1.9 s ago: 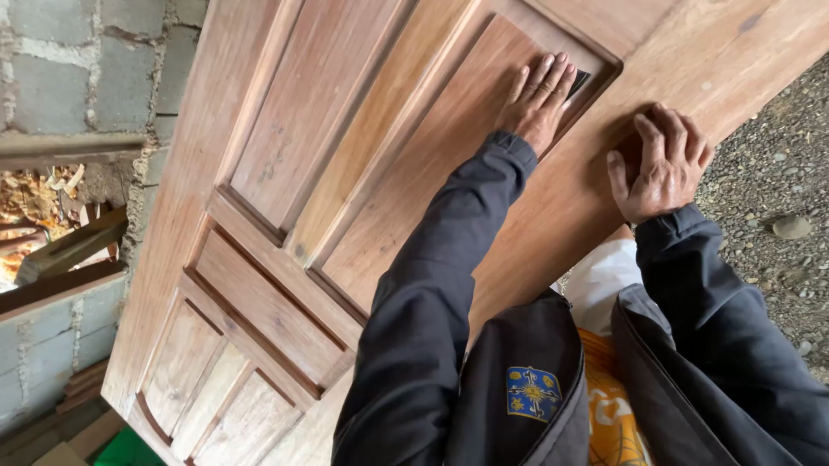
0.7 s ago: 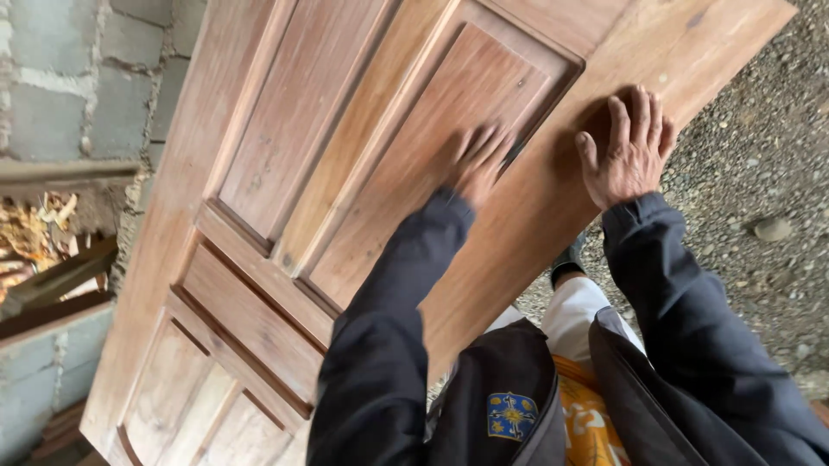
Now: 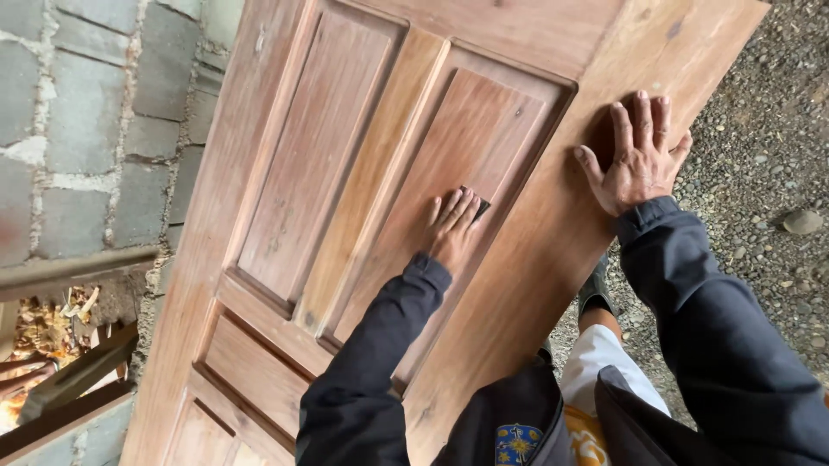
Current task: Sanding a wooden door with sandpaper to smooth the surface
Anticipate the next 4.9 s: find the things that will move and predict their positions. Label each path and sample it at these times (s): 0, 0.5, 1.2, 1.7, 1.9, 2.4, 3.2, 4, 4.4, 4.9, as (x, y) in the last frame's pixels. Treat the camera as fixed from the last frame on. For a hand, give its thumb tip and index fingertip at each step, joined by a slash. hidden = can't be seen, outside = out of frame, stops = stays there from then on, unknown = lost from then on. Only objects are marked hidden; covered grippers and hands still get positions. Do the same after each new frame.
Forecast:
folded dark sandpaper with yellow backing: (471, 207) (464, 200) (483, 135) (472, 148) (497, 93) (500, 83) (469, 139) (454, 132) (460, 107) (438, 138)
left hand: (473, 222)/(478, 200) (465, 213)/(471, 192) (491, 149)/(489, 124) (477, 162)/(475, 137) (502, 110)/(501, 84) (506, 101)/(504, 76) (474, 155)/(476, 131) (460, 149)/(459, 125) (467, 124)/(466, 98) (444, 152)/(445, 128)

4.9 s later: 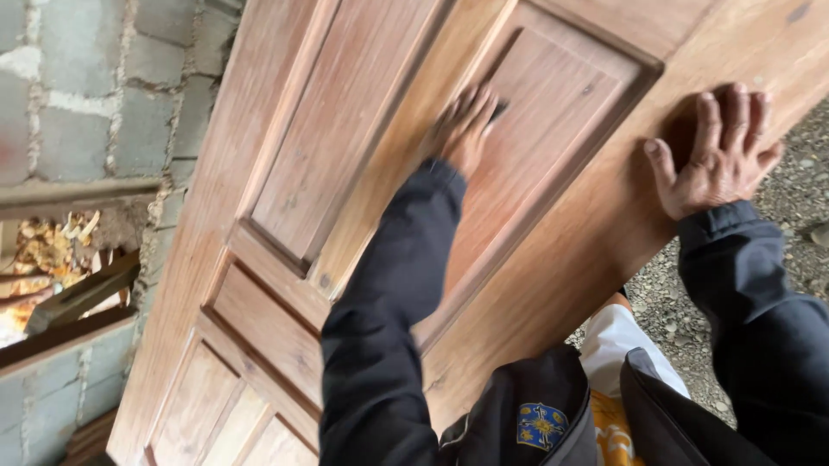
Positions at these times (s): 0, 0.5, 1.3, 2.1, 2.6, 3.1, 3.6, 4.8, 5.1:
folded dark sandpaper with yellow backing: (488, 109) (475, 126) (450, 194) (457, 213) (462, 228) (462, 228) (462, 228) (462, 228) (458, 221)
left hand: (489, 124)/(495, 97) (475, 143)/(478, 117) (461, 195)/(461, 172) (491, 135)/(525, 100) (628, 188)/(626, 137) (814, 409)/(808, 393) (562, 233)/(575, 213) (377, 238)/(378, 239) (389, 310)/(386, 302)
right hand: (648, 141)/(708, 94) (647, 140)/(709, 96) (647, 139)/(711, 96) (629, 184)/(612, 159) (738, 125)/(622, 98) (599, 146)/(588, 137) (459, 384)/(453, 346) (465, 328)/(445, 310) (466, 243)/(447, 231)

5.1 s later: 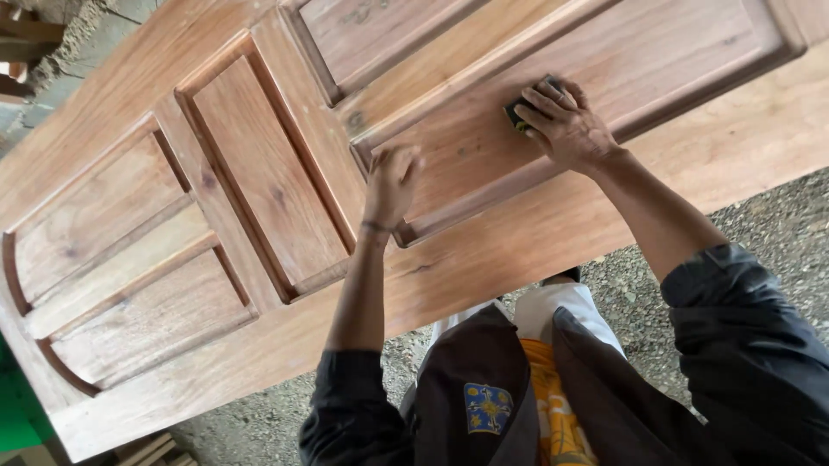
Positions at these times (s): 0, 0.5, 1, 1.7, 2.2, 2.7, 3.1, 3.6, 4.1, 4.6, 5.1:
folded dark sandpaper with yellow backing: (535, 104) (484, 105) (500, 79) (394, 138) (381, 144) (520, 85) (479, 106) (389, 167) (465, 141) (609, 96) (446, 176)
left hand: (419, 162)/(418, 153) (368, 223)/(343, 219) (388, 210)/(345, 225) (388, 209)/(345, 227) (388, 209)/(345, 228) (388, 207)/(345, 227) (388, 207)/(346, 226) (388, 207)/(345, 227) (387, 207)/(345, 226) (386, 206)/(346, 225) (379, 211)/(346, 227)
right hand: (528, 131)/(517, 109) (483, 129)/(471, 117) (502, 98)/(487, 95) (406, 154)/(391, 153) (393, 161)/(378, 159) (521, 110)/(508, 107) (497, 119)/(471, 130) (410, 176)/(393, 183) (480, 149)/(460, 161) (619, 110)/(589, 119) (454, 184)/(439, 198)

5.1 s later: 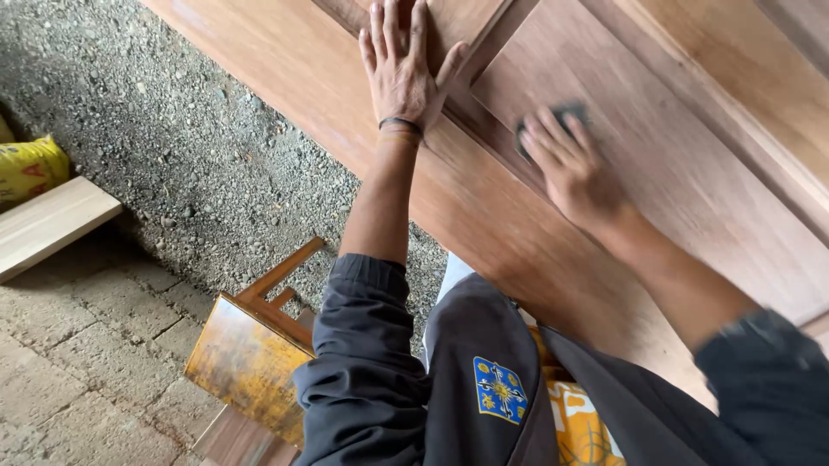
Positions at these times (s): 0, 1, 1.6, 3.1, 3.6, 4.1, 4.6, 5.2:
folded dark sandpaper with yellow backing: (552, 128) (614, 181) (601, 163) (605, 94) (676, 163) (600, 131) (596, 160) (698, 208)
left hand: (462, 44)/outside (442, 33)/(423, 1) stops
right hand: (544, 144)/(519, 132) (606, 212)/(585, 191) (588, 192)/(580, 175) (594, 124)/(576, 101) (654, 186)/(638, 165) (580, 149)/(566, 132) (584, 181)/(561, 163) (671, 226)/(659, 204)

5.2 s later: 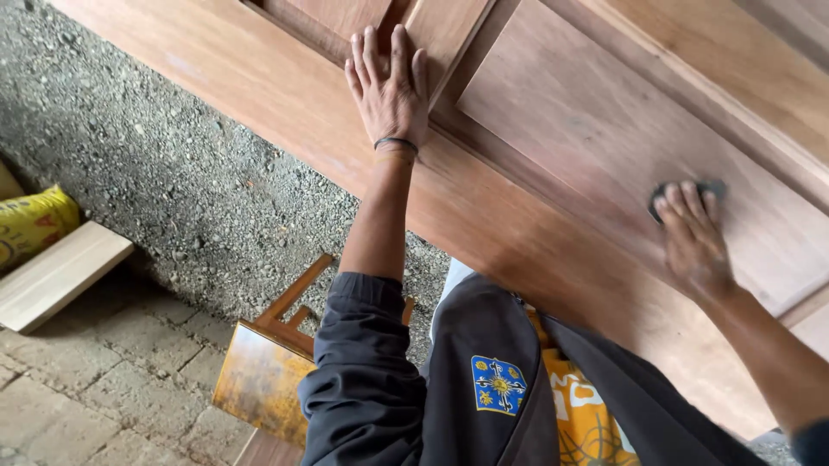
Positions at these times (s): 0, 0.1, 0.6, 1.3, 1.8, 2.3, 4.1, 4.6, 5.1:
folded dark sandpaper with yellow backing: (686, 199) (620, 141) (652, 126) (538, 14) (744, 162) (722, 163) outside (731, 100) outside
left hand: (421, 57)/(398, 29) (420, 56)/(398, 28) (417, 57)/(397, 31) (417, 57)/(400, 30) (417, 56)/(400, 28) (421, 58)/(403, 30) (485, 13)/outside (498, 17)/outside (486, 12)/outside
right hand: (663, 219)/(649, 199) (608, 168)/(592, 149) (633, 143)/(617, 127) (523, 31)/(525, 14) (729, 177)/(723, 153) (685, 165)/(689, 150) (827, 203)/outside (706, 107)/(719, 93) outside

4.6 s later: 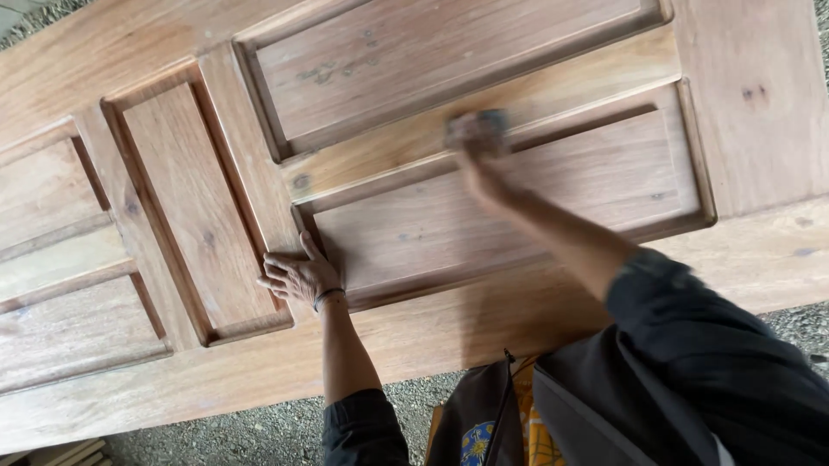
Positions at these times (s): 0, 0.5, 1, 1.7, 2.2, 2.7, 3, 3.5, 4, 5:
folded dark sandpaper with yellow backing: (475, 128) (592, 82) (595, 69) (660, 35) (668, 68) (566, 82) (570, 78) (606, 68) (584, 73) (320, 161)
right hand: (468, 144)/(465, 133) (575, 94)/(571, 77) (567, 92)/(561, 69) (647, 51)/(640, 36) (658, 85)/(656, 46) (559, 88)/(552, 85) (565, 83)/(557, 78) (587, 75)/(590, 56) (567, 92)/(554, 82) (324, 180)/(311, 171)

